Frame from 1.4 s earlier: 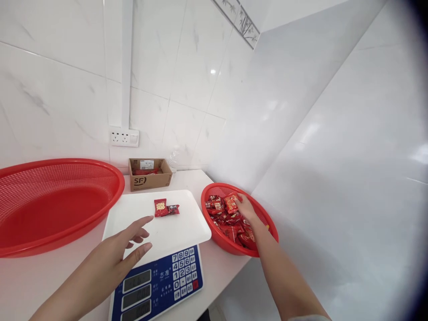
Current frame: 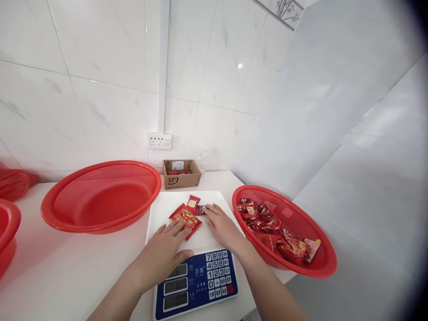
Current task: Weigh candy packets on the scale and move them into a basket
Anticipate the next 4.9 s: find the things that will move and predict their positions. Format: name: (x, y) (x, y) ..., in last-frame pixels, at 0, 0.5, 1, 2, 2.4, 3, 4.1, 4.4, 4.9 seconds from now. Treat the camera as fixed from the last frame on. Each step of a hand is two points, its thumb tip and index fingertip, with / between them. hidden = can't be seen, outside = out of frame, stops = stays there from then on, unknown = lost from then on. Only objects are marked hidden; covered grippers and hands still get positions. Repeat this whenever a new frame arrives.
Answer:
large red and gold snack packet: (187, 218) (186, 217) (186, 216) (186, 215) (186, 215) (188, 218) (187, 210) (187, 208) (183, 208)
left hand: (193, 251)/(195, 227) (192, 245)/(194, 226) (192, 245)/(192, 222) (192, 234)/(195, 225) (190, 230)/(191, 217) (186, 204)/(181, 206) unknown
right hand: (208, 218)/(202, 208) (206, 222)/(199, 212) (203, 219)/(196, 214) (260, 240)/(254, 230) (260, 242)/(254, 233) (261, 245)/(254, 234) stops

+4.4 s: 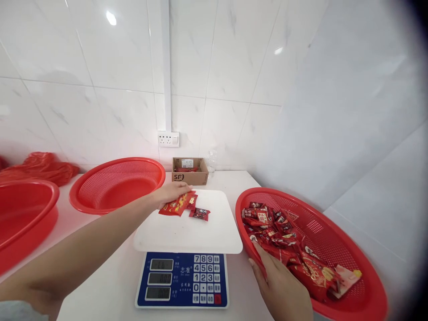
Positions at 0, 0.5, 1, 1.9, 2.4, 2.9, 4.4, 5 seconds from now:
large red and gold snack packet: (176, 204) (173, 203) (170, 202) (136, 203) (118, 203) stops
small red packet with cream label: (192, 202) (190, 199) (189, 196) (137, 190) (111, 187) stops
small red and black candy packet: (199, 214) (199, 214) (199, 214) (199, 214) (198, 212) hidden hidden (121, 202)
right hand: (254, 260)/(255, 244) (256, 259)/(255, 243) (256, 259)/(255, 244) (256, 259)/(255, 244) (255, 259)/(254, 245) (254, 258)/(253, 242) (263, 226)/(265, 220) (244, 206)/(243, 206)

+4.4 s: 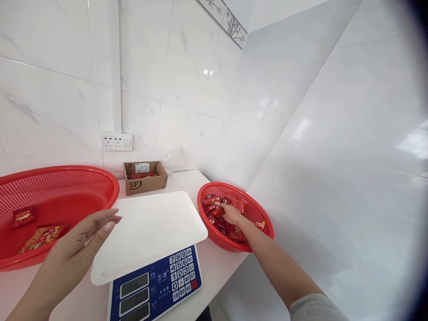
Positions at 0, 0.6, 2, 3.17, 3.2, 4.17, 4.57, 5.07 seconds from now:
red, yellow and white snack packet: hidden (200, 205) (153, 222) (148, 217) stops
tiny red candy packet: hidden hidden (149, 242) (139, 238) (139, 238) (161, 215) (165, 216) (165, 216)
left hand: (111, 223)/(116, 215) (131, 233)/(136, 222) (149, 256)/(156, 239) (139, 236)/(138, 249) (138, 236)/(138, 249) (133, 233)/(131, 243) (133, 234)/(131, 240) (140, 237)/(135, 241)
right hand: (218, 213)/(218, 208) (210, 200)/(208, 200) (158, 238)/(142, 235) (146, 232)/(148, 244) (147, 232)/(148, 244) (164, 217)/(161, 215) (209, 206)/(205, 208) unknown

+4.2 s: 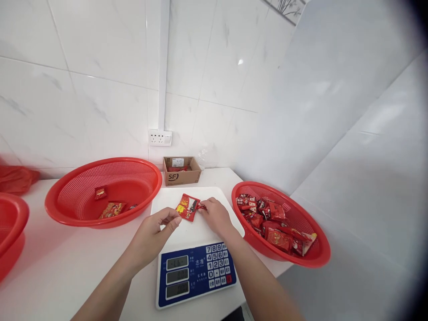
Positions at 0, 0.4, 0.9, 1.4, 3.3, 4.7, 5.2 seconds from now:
left hand: (183, 217)/(181, 225) (182, 218)/(179, 223) (187, 222)/(182, 225) (187, 223)/(183, 225) (189, 226)/(188, 226) (187, 225)/(190, 226) (191, 229)/(195, 224)
right hand: (202, 209)/(199, 206) (248, 204)/(242, 206) unknown

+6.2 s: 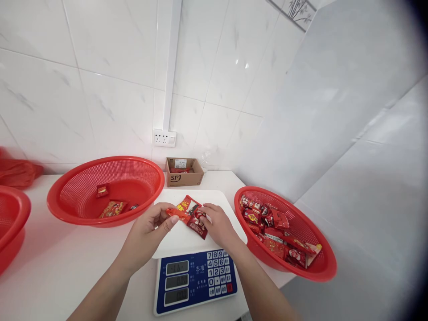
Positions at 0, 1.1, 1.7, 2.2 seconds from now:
red, yellow and white snack packet: (189, 207) (189, 207) (189, 207) (196, 200)
maroon candy packet: (198, 227) (204, 220) (199, 220) (199, 220)
right hand: (203, 217)/(196, 210) (209, 221)/(203, 214) (213, 214)/(203, 209) (204, 210)/(200, 201)

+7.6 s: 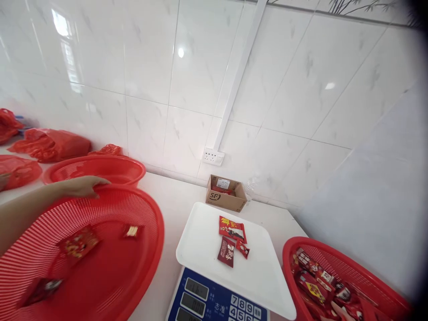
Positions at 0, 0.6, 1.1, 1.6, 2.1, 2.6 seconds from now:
red plastic basket: (77, 259) (44, 234) (63, 224) stops
red plastic basket: (95, 171) (95, 171) (153, 187) (164, 189) stops
left hand: (97, 196)/(111, 189) (103, 186)/(115, 185) (151, 210)/(158, 202) (203, 229)/(208, 216) (220, 260)/(230, 250) (193, 202)/(195, 194)

